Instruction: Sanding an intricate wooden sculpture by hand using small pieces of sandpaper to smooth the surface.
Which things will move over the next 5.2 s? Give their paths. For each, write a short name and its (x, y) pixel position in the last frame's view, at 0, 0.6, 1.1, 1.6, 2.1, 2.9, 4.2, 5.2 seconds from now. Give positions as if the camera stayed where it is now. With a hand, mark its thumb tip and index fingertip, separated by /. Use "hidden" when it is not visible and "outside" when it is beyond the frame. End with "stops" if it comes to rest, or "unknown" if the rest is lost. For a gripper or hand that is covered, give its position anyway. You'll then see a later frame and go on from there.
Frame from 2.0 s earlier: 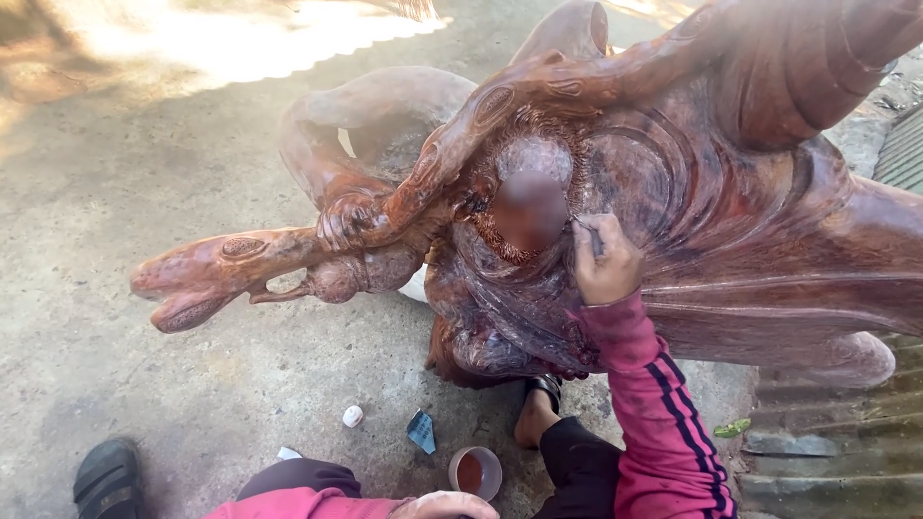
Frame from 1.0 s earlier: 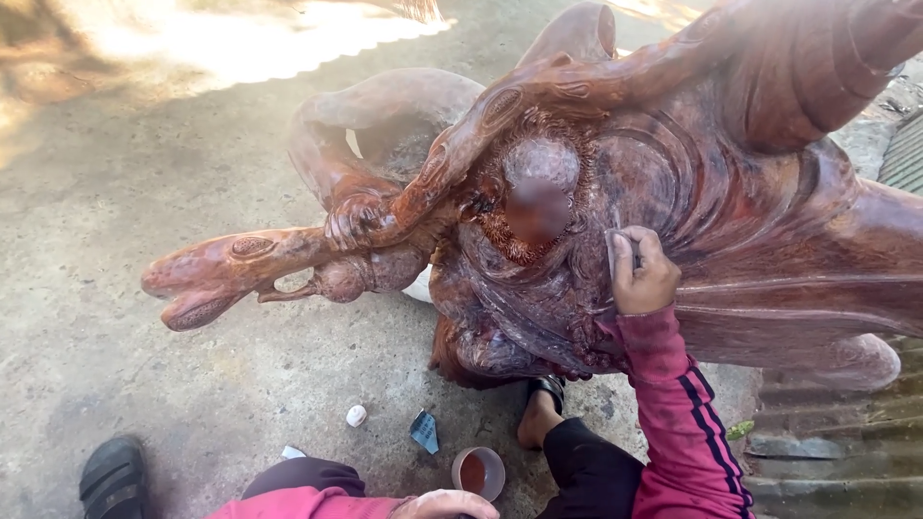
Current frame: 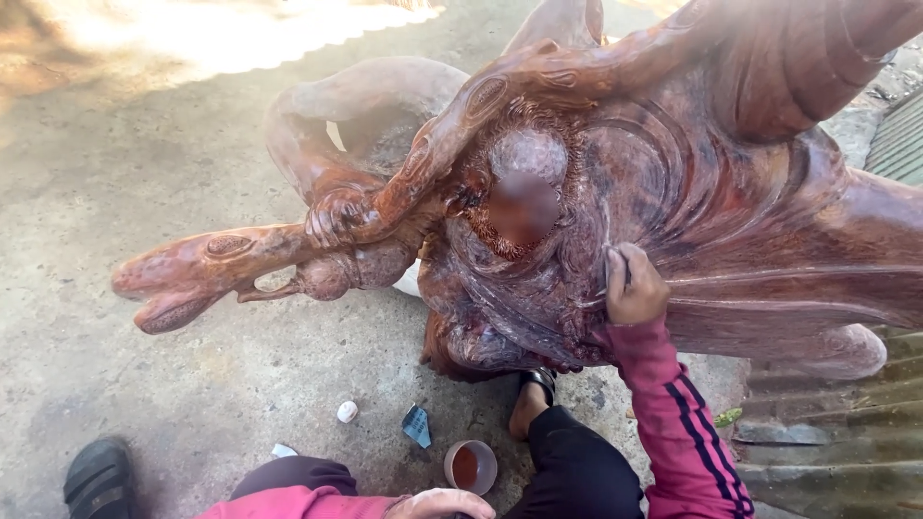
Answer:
small folded piece of sandpaper: (606, 255) (605, 239) (596, 220) (600, 213) (602, 230) (598, 241) (592, 205) (603, 193)
left hand: outside/(479, 513) outside/(479, 518) outside/(480, 516) outside/(480, 514) outside/(481, 515) outside/(480, 513) outside outside
right hand: (616, 254)/(619, 244) (614, 235)/(611, 227) (605, 212)/(601, 210) (608, 212)/(610, 202) (609, 226)/(610, 220) (603, 236)/(600, 233) (603, 201)/(602, 197) (614, 194)/(614, 192)

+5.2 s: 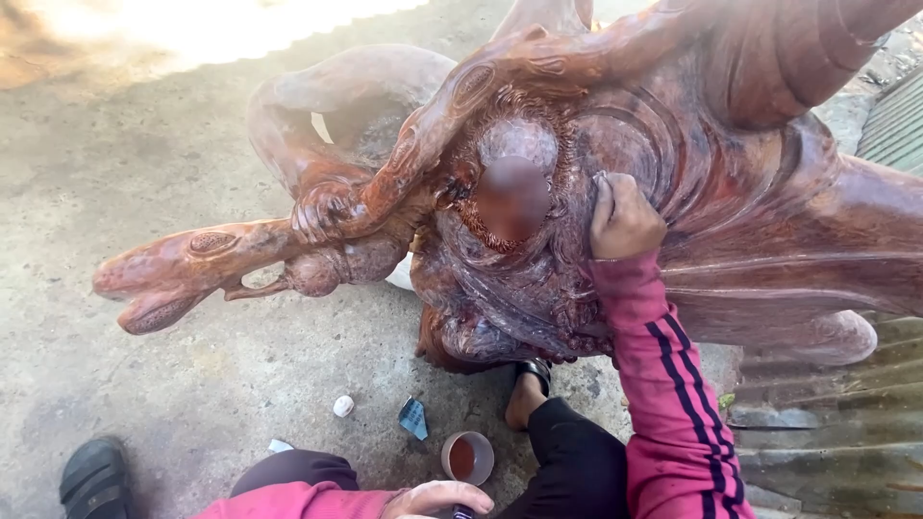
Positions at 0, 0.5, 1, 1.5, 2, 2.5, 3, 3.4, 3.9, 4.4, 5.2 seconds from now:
small folded piece of sandpaper: (597, 182) (546, 241) (530, 244) (532, 243) (500, 277) (517, 260) (523, 262) (512, 263) (490, 279) (515, 267) (487, 278)
smartphone in a dark case: (461, 512) (448, 516) (439, 518) (430, 510) (316, 491) (222, 343) (215, 319) (233, 321) (249, 312) (241, 315) (243, 301)
left hand: outside/(467, 517) outside outside/(442, 517) outside/(444, 501) (330, 499)/(371, 432) (180, 427)/(288, 308) (135, 373)/(270, 303) (153, 352)/(289, 312) (182, 343)/(290, 295) (176, 346)/(285, 296) (177, 331)/(293, 296)
right hand: (608, 182)/(608, 180) (556, 227)/(556, 225) (545, 225)/(548, 224) (551, 224)/(555, 225) (516, 271)/(518, 271) (537, 241)/(541, 244) (544, 241)/(545, 245) (528, 244)/(531, 248) (501, 269)/(505, 269) (532, 253)/(536, 258) (496, 266)/(502, 266)

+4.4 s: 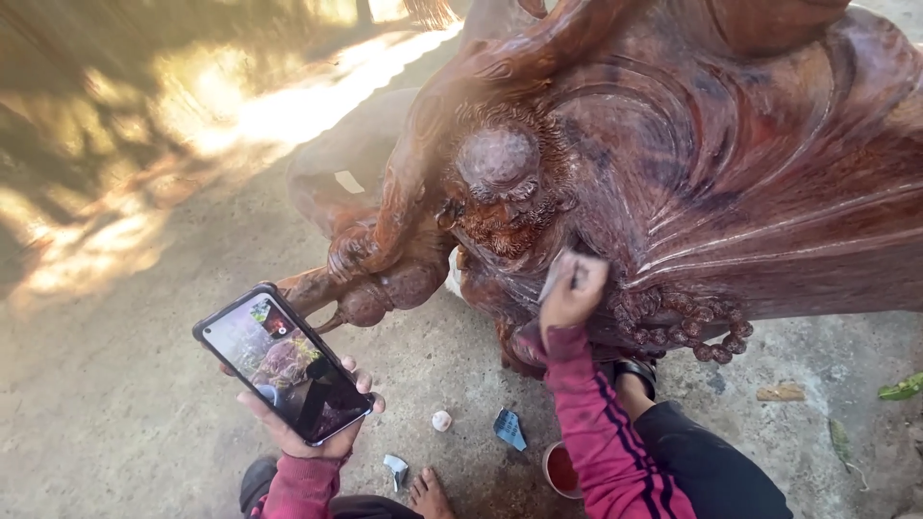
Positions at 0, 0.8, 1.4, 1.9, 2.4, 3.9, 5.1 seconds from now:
small folded piece of sandpaper: (552, 275) (529, 290) (562, 259) (568, 248) (574, 252) (565, 251) (571, 260)
right hand: (568, 257)/(573, 262) (536, 277)/(542, 275) (564, 264)/(569, 258) (565, 258)/(568, 241) (572, 258)/(578, 252) (562, 273)/(570, 243) (578, 261)/(570, 263)

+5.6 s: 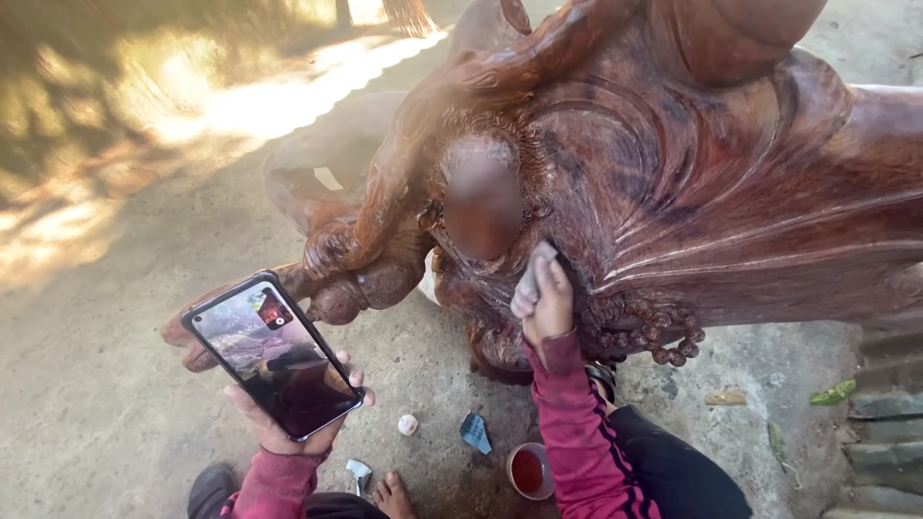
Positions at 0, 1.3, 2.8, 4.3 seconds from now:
small folded piece of sandpaper: (545, 252) (548, 252) (565, 233) (601, 256)
right hand: (542, 260)/(535, 270) (558, 260)/(560, 270) (567, 235)/(586, 242) (614, 263)/(611, 246)

